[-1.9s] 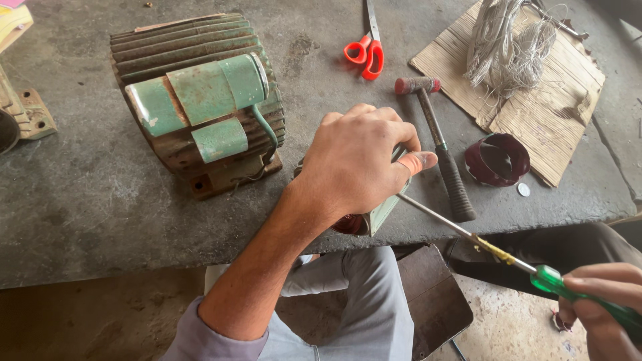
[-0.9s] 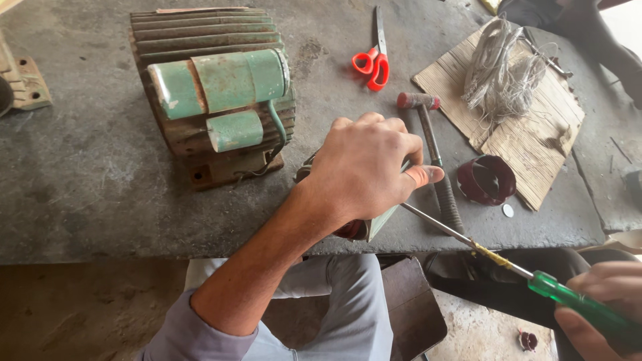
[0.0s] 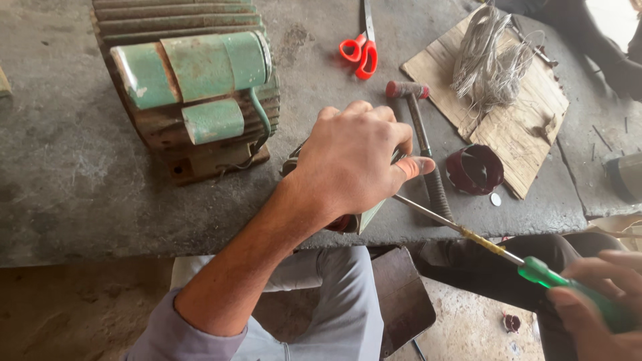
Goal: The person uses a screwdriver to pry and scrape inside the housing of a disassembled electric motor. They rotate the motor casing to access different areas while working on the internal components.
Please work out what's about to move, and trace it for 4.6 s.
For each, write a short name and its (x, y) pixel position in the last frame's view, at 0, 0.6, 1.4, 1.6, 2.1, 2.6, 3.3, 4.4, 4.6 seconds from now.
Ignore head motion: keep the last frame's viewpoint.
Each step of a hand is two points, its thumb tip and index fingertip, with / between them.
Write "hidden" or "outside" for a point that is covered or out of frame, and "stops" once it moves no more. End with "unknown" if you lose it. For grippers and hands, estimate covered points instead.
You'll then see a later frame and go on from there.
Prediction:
green-handled screwdriver: (505, 254) (506, 254) (504, 251) (506, 243) (511, 245) (510, 239) (507, 246) stops
right hand: (557, 284)/(588, 268) (552, 280)/(576, 265) (540, 279)/(562, 275) (539, 268)/(558, 263) (548, 279)/(564, 276) (547, 275)/(561, 273) stops

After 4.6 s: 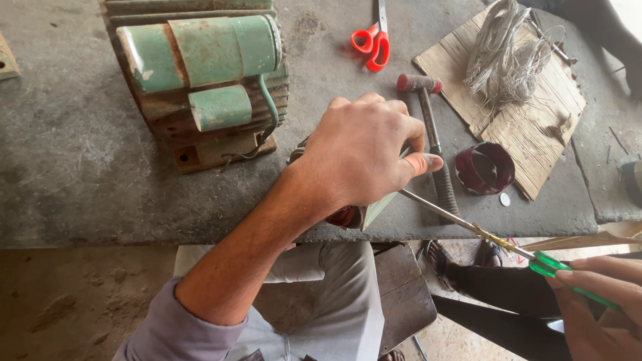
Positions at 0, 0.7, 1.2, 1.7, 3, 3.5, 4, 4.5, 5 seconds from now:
green-handled screwdriver: (514, 249) (511, 249) (501, 259) (470, 311) (427, 318) (440, 309) (454, 309) (451, 305) (468, 300)
left hand: (442, 166)/(413, 154) (437, 166)/(411, 154) (433, 157)/(410, 150) (419, 191)/(407, 172) (410, 205)/(411, 181) (412, 212)/(406, 176) (406, 216)/(399, 184) (412, 216)/(401, 183) (421, 211)/(401, 178)
right hand: (551, 277)/(571, 276) (551, 279)/(567, 277) (550, 303)/(564, 273) outside/(542, 359) outside outside outside outside/(504, 359) (484, 352)/(495, 344)

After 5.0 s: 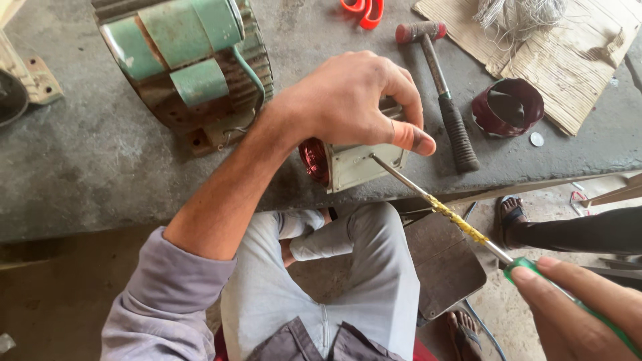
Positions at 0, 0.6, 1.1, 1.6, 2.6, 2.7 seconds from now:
green-handled screwdriver: (485, 241) (497, 229) (395, 155) stops
small grey motor stator with red windings: (353, 145) (357, 141) (355, 127) (344, 108) (361, 84) (361, 78)
red-tipped mallet with black grip: (443, 94) (443, 94) (446, 97) (462, 99) (467, 113) (467, 114)
left hand: (425, 158)/(406, 130) (440, 127)/(409, 113) (417, 98)/(380, 61) (401, 120)/(351, 55) (461, 98)/(421, 62) (457, 90)/(419, 57)
right hand: (517, 296)/(523, 284) (529, 270)/(552, 250) (446, 126)/(453, 99) (456, 117)/(475, 86) (464, 135)/(476, 118) (462, 137)/(473, 117)

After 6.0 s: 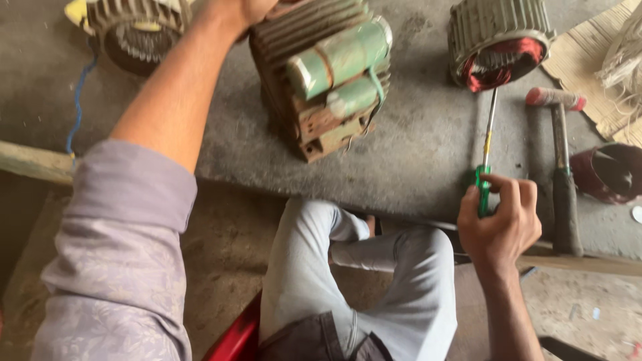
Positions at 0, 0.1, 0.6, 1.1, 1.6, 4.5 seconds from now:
green-handled screwdriver: (487, 155) (486, 152) (481, 150) (480, 156) (469, 154) (393, 239)
rusty green motor housing with capacitors: hidden (320, 70) (347, 93) (379, 107) (355, 118) (393, 114)
right hand: (475, 190)/(483, 186) (472, 190)/(479, 185) (469, 194)/(471, 185) (460, 191)/(470, 183) (445, 198)/(451, 191) (411, 288)/(404, 261)

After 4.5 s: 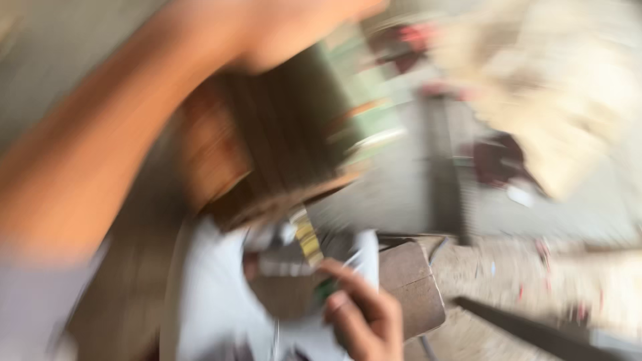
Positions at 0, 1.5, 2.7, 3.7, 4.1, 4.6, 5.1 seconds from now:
green-handled screwdriver: (312, 253) (315, 214) (324, 221) (317, 221) (298, 219) (287, 223) (305, 216)
rusty green motor housing with capacitors: (286, 120) (292, 105) (292, 103) (289, 102) (271, 106) (265, 106) (288, 99)
left hand: outside/(361, 15) (310, 97)/(310, 24) (339, 22)/(305, 39) (334, 15)/(299, 29) (326, 11)/(282, 23) (308, 8)/(271, 25) (339, 9)/(316, 6)
right hand: (337, 300)/(329, 270) (330, 261)/(335, 231) (337, 262)/(336, 231) (327, 263)/(329, 230) (317, 273)/(316, 244) (302, 276)/(299, 248) (316, 269)/(319, 237)

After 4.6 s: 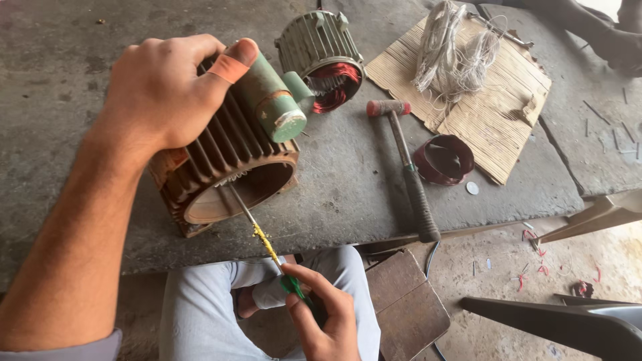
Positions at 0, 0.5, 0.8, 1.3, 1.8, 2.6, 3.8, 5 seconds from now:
green-handled screwdriver: (271, 251) (288, 240) (287, 236) (254, 250) (241, 249) (252, 248) (279, 257) hidden
rusty green motor housing with capacitors: (229, 145) (246, 136) (248, 136) (225, 152) (209, 152) (221, 152) (250, 143) hidden
left hand: (248, 58)/(224, 75) (269, 56)/(257, 54) (276, 49)/(244, 83) (249, 53)/(224, 63) (229, 65)/(206, 76) (242, 60)/(220, 69) (272, 58)/(251, 78) unknown
right hand: (293, 300)/(286, 273) (306, 290)/(304, 259) (304, 285)/(302, 254) (271, 301)/(268, 268) (254, 293)/(253, 267) (261, 297)/(266, 266) (295, 303)/(294, 275) unknown

